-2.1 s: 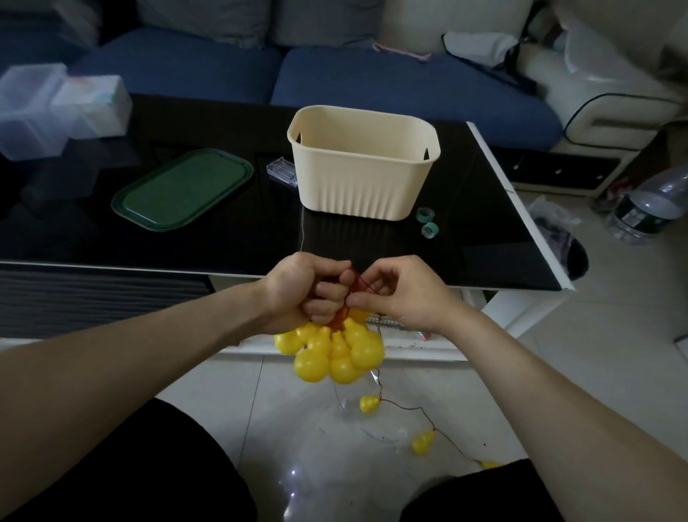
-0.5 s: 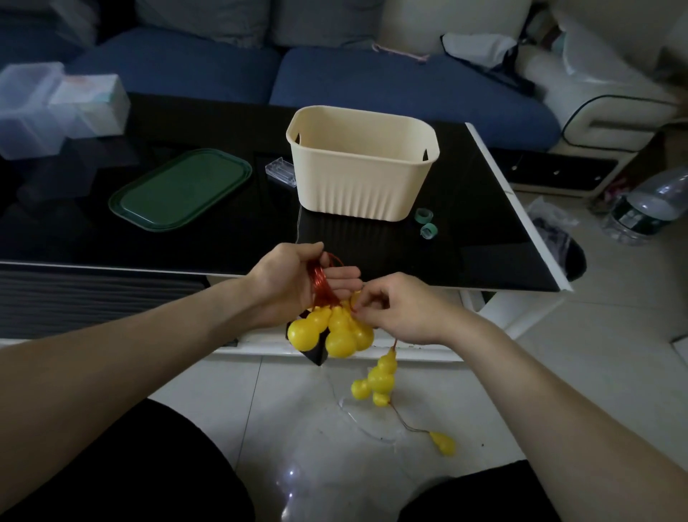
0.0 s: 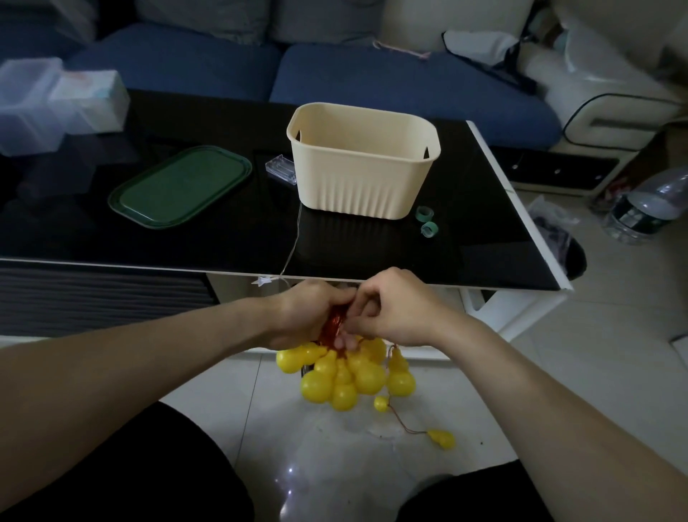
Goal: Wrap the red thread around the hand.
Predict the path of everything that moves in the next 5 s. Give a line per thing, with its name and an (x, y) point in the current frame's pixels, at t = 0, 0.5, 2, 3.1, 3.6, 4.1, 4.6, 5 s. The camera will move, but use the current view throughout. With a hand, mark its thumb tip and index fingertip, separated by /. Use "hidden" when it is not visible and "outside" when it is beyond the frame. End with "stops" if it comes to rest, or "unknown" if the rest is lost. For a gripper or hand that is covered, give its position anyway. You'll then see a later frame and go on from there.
red thread with yellow gourd ornaments: (338, 361) (322, 363) (324, 346) (342, 318) (348, 358) (327, 361) (332, 378) (329, 371)
left hand: (355, 289)/(371, 320) (366, 319)/(344, 333) (341, 270)/(309, 282) (335, 231)/(341, 257) (367, 270)/(376, 315) (372, 313)/(357, 328) (367, 316)/(351, 338) (356, 303)/(337, 313)
right hand: (345, 325)/(349, 323) (350, 340)/(359, 323) (376, 287)/(384, 306) (367, 296)/(348, 301) (346, 324)/(375, 300) (361, 332)/(368, 316) (355, 344)/(363, 328) (351, 322)/(365, 310)

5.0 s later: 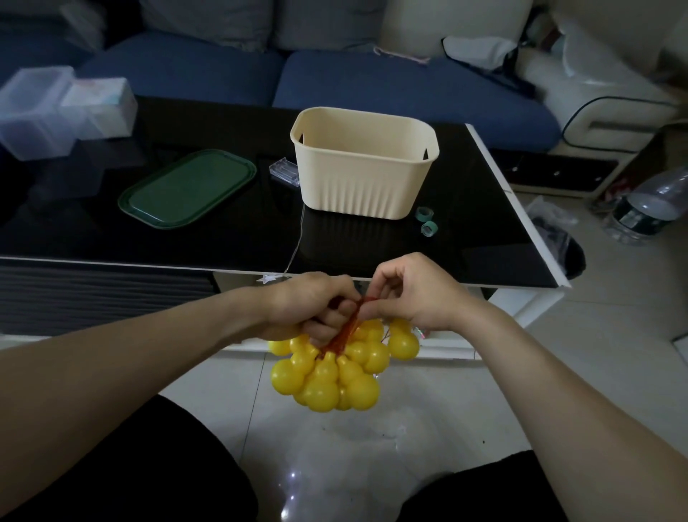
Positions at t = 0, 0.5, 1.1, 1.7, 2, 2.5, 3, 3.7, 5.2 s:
red thread with yellow gourd ornaments: (332, 363) (324, 325) (322, 313) (319, 298) (312, 301) (311, 310) (316, 316) (320, 325) (327, 355)
left hand: (358, 297)/(340, 306) (323, 252)/(306, 262) (317, 241)/(324, 256) (321, 227)/(314, 248) (319, 236)/(314, 257) (321, 245)/(315, 262) (324, 246)/(321, 267) (342, 255)/(348, 275) (358, 274)/(338, 304)
right hand: (353, 316)/(366, 304) (387, 233)/(391, 281) (353, 297)/(351, 307) (346, 287)/(344, 295) (337, 305)/(356, 320) (335, 305)/(345, 314) (327, 300)/(327, 311) (339, 309)/(354, 326) (346, 308)/(351, 306)

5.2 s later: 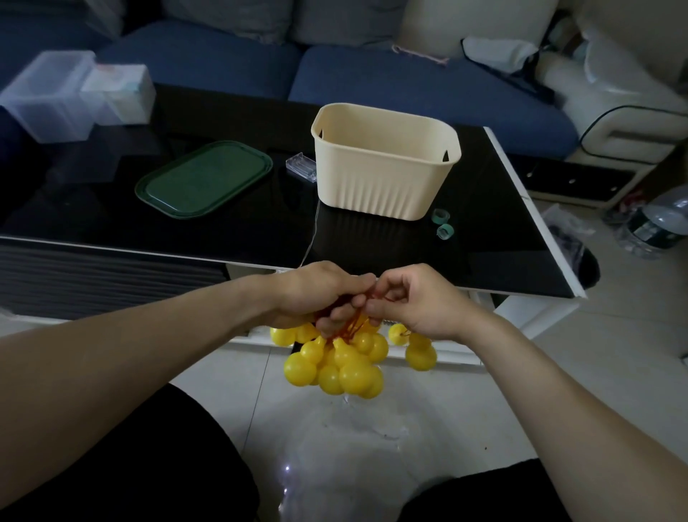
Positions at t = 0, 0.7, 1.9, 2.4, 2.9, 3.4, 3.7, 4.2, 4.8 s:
red thread with yellow gourd ornaments: (341, 354) (348, 336) (337, 310) (328, 323) (336, 314) (343, 368) (342, 366) (339, 350) (339, 318)
left hand: (376, 274)/(356, 304) (360, 265)/(368, 285) (335, 237)/(339, 254) (341, 243)/(334, 264) (349, 238)/(371, 267) (381, 308)/(368, 338) (379, 310)/(360, 327) (377, 293)/(349, 314) (357, 234)/(340, 274)
right hand: (362, 308)/(367, 306) (360, 295)/(366, 296) (364, 305)/(369, 320) (349, 310)/(355, 326) (359, 316)/(370, 329) (374, 334)/(387, 327) (382, 299)/(387, 298) (353, 312)/(343, 285) (346, 267)/(348, 255)

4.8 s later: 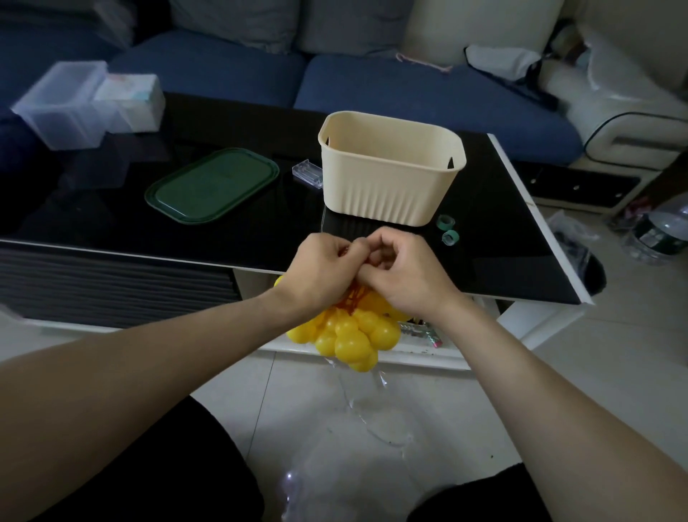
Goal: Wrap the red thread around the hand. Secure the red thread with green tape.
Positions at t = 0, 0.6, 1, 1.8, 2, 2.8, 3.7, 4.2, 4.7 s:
red thread with yellow gourd ornaments: (346, 323) (368, 343) (352, 340) (343, 348) (354, 332) (351, 334) (337, 318) (335, 318) (337, 328)
green tape roll: (450, 238) (450, 238) (450, 238) (438, 241) (412, 229) (381, 286) (372, 280) (376, 300) (376, 293)
left hand: (364, 240)/(347, 279) (373, 265)/(361, 302) (351, 281)/(352, 306) (346, 294)/(343, 305) (346, 279)/(349, 289) (361, 274)/(349, 297) (351, 262)/(335, 287) (352, 271)/(335, 286) (340, 284)/(341, 294)
right hand: (353, 272)/(355, 261) (365, 296)/(360, 290) (360, 304)/(351, 293) (430, 251)/(430, 249) (402, 241)/(421, 235) (391, 277)/(365, 281) (354, 289)/(355, 293) (355, 285)/(351, 294) (349, 281)/(346, 291)

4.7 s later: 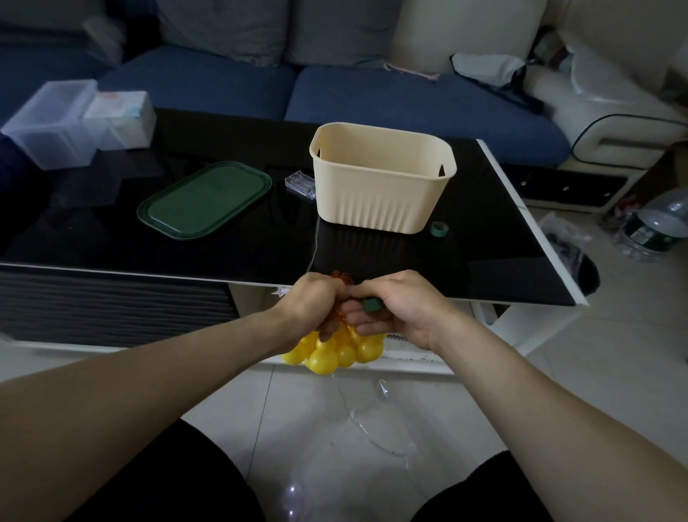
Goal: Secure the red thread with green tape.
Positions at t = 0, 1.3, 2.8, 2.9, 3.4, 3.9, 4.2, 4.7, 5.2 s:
red thread with yellow gourd ornaments: (334, 340) (328, 339) (324, 336) (323, 335) (330, 331) (327, 331) (327, 333) (328, 324) (330, 325)
green tape roll: (372, 305) (371, 303) (332, 289) (336, 290) (344, 295) (340, 293) (337, 295) (331, 280) (334, 278)
left hand: (336, 295)/(338, 306) (341, 303)/(349, 305) (332, 314)/(344, 303) (335, 311)/(343, 302) (341, 300)/(343, 301) (338, 303)/(341, 300) (337, 307)/(347, 304) (328, 279)/(331, 302) (335, 281)/(327, 306)
right hand: (345, 292)/(343, 302) (341, 288)/(338, 299) (322, 276)/(322, 288) (321, 279)/(318, 290) (324, 280)/(332, 292) (327, 284)/(335, 299) (327, 283)/(337, 302) (328, 274)/(333, 292) (340, 279)/(341, 297)

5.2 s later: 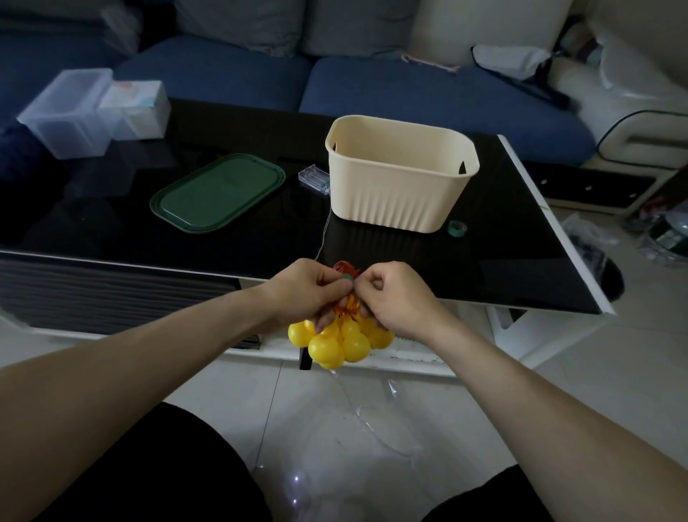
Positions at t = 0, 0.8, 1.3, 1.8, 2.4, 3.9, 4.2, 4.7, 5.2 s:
red thread with yellow gourd ornaments: (342, 327) (342, 330) (343, 331) (341, 344) (325, 369) (355, 340) (358, 334) (367, 318) (388, 326)
green tape roll: (349, 280) (367, 312) (367, 312) (374, 300) (357, 308) (329, 262) (337, 270) (360, 263) (380, 273)
left hand: (349, 282)/(340, 307) (345, 281)/(341, 302) (342, 291)/(340, 308) (359, 299)/(350, 312) (350, 325)/(323, 335) (358, 279)/(346, 306) (349, 271)/(352, 298) (360, 254)/(362, 272) (379, 272)/(386, 280)
right hand: (354, 279)/(354, 299) (361, 289)/(359, 312) (360, 290)/(360, 314) (359, 285)/(356, 309) (344, 298)/(341, 317) (347, 293)/(346, 276) (348, 284)/(349, 269) (365, 268)/(367, 257) (385, 276)/(387, 265)

